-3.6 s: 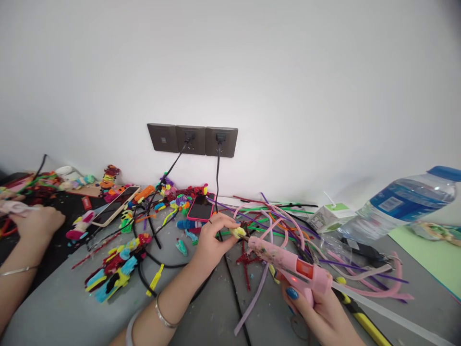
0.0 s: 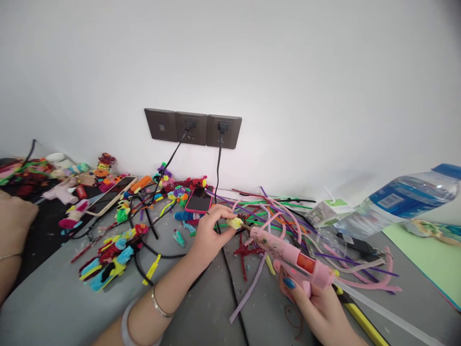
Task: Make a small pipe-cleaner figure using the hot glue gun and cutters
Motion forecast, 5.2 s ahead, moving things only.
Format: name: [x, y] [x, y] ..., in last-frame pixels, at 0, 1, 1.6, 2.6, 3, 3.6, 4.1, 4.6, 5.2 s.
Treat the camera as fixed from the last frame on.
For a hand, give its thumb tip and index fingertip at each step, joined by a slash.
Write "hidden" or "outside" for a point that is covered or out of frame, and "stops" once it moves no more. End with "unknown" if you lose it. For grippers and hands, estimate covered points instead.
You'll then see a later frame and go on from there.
pink hot glue gun: [297, 260] [295, 264] [312, 250] [445, 339] [451, 337] stops
small yellow pipe-cleaner figure: [236, 223] [235, 223] [235, 223] [238, 217] [236, 214] [235, 213] [240, 221] stops
coiled pink pipe cleaner: hidden hidden [281, 267] [281, 267] [281, 267] [278, 269] [257, 211] [252, 208] [260, 204]
left hand: [234, 225]/[235, 221] [232, 226]/[234, 222] [231, 226]/[236, 221] [234, 223]/[237, 216] [234, 220]/[237, 216] [236, 222]/[237, 215] [244, 229]/[246, 217] [243, 222]/[247, 216] [244, 222]/[249, 216]
right hand: [284, 278]/[275, 272] [282, 281]/[275, 270] [302, 268]/[301, 292] outside unknown

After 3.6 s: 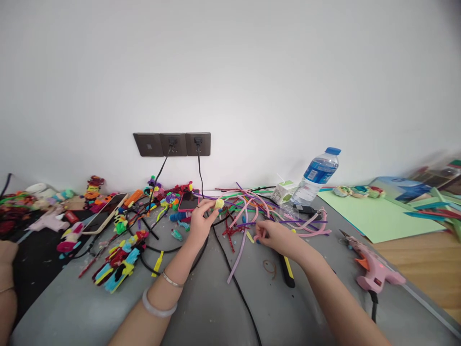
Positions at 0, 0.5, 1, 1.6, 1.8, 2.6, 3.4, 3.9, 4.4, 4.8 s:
coiled pink pipe cleaner: [256, 237] [232, 197] [230, 197] [235, 193] [229, 197] [227, 202] [232, 200] [230, 205] [227, 205] [232, 197]
left hand: [220, 209]/[221, 205] [226, 211]/[227, 205] [225, 207]/[228, 204] [225, 207]/[229, 204] [224, 206]/[227, 204] [227, 210]/[230, 207] [225, 211]/[224, 207] [224, 214]/[221, 209] stops
right hand: [260, 235]/[261, 238] [227, 201]/[226, 195] [229, 202]/[229, 204] [233, 197]/[234, 200] [231, 199]/[231, 199] [228, 205]/[229, 208] [233, 200]/[234, 203] [231, 204]/[231, 208] [230, 205]/[229, 209] [234, 198]/[233, 200]

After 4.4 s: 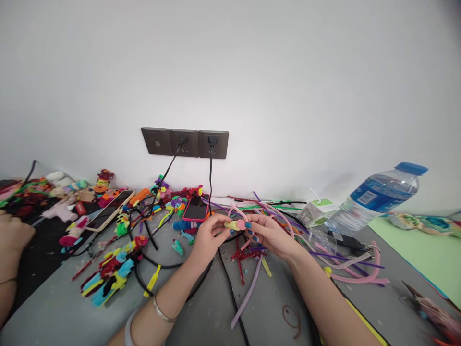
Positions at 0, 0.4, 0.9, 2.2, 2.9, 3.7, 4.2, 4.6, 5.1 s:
coiled pink pipe cleaner: [241, 224] [247, 214] [241, 219] [244, 226] [242, 229] [240, 220] stops
right hand: [244, 224]/[242, 227] [250, 217]/[248, 217] [245, 221]/[247, 220] [249, 221]/[247, 224] [245, 224]/[245, 225] [244, 219]/[243, 219] stops

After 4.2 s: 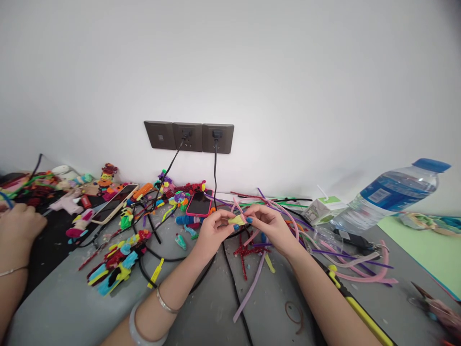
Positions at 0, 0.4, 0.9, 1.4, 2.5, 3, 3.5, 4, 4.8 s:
small yellow pipe-cleaner figure: [238, 220] [237, 220] [237, 220] [237, 220] [236, 220] [236, 220] [238, 222] [240, 233] [238, 228]
coiled pink pipe cleaner: [242, 216] [242, 216] [242, 217] [242, 216] [240, 215] [240, 215] [242, 217] [246, 230] [242, 224]
right hand: [246, 217]/[244, 216] [246, 217]/[244, 217] [245, 217]/[244, 217] [247, 216]/[245, 216] [245, 217]/[244, 217] [245, 217]/[244, 217] [281, 195]/[267, 201] [298, 190]/[281, 199] [298, 192]/[282, 200]

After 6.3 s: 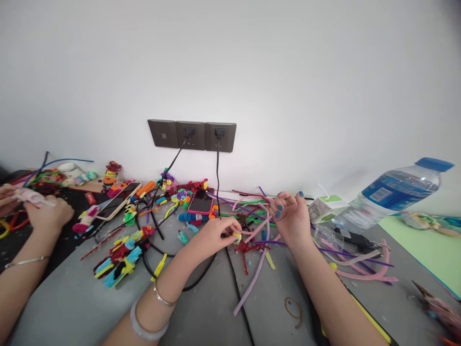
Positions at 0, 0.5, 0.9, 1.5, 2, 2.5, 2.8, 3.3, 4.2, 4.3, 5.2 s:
small yellow pipe-cleaner figure: [237, 236] [237, 237] [236, 237] [237, 238] [237, 237] [236, 236] [238, 229] [235, 218] [237, 233] [236, 237] [234, 235]
coiled pink pipe cleaner: [243, 233] [243, 233] [241, 233] [242, 235] [243, 237] [242, 236] [242, 224] [238, 213] [244, 230] [243, 233] [242, 234]
left hand: [239, 237]/[242, 235] [237, 238]/[241, 235] [235, 238]/[240, 234] [235, 237]/[240, 235] [236, 237]/[241, 231] [234, 236]/[244, 234] [237, 227]/[239, 222] [233, 218]/[226, 216] [239, 227]/[240, 223] [239, 233]/[242, 227] [235, 237]/[243, 237]
right hand: [298, 189]/[283, 198] [245, 214]/[247, 225] [244, 233]/[244, 235] [253, 239]/[252, 238] [253, 242]/[255, 240] [249, 238]/[250, 239] [247, 221]/[248, 223] [257, 204]/[251, 207] [264, 199]/[261, 206] stops

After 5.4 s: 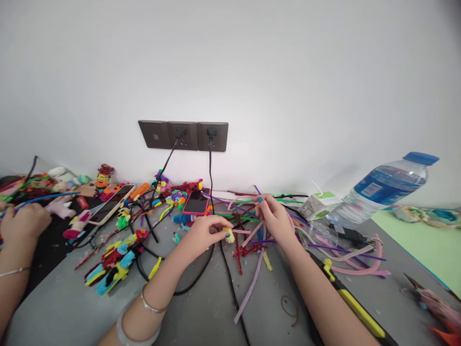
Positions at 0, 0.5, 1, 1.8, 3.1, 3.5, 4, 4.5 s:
small yellow pipe-cleaner figure: [229, 235] [230, 231] [227, 221] [229, 219] [227, 234] [226, 232] [226, 234] hidden
coiled pink pipe cleaner: [237, 232] [237, 229] [237, 222] [239, 219] hidden hidden hidden hidden
left hand: [229, 233]/[234, 230] [231, 222]/[230, 216] [226, 221]/[223, 216] [230, 223]/[229, 215] [225, 237]/[234, 237] [223, 236]/[234, 235] [225, 236]/[234, 237] [226, 236]/[234, 237]
right hand: [258, 198]/[256, 204] [258, 198]/[255, 203] [256, 198]/[251, 201] [247, 209]/[241, 204] [270, 192]/[262, 195] stops

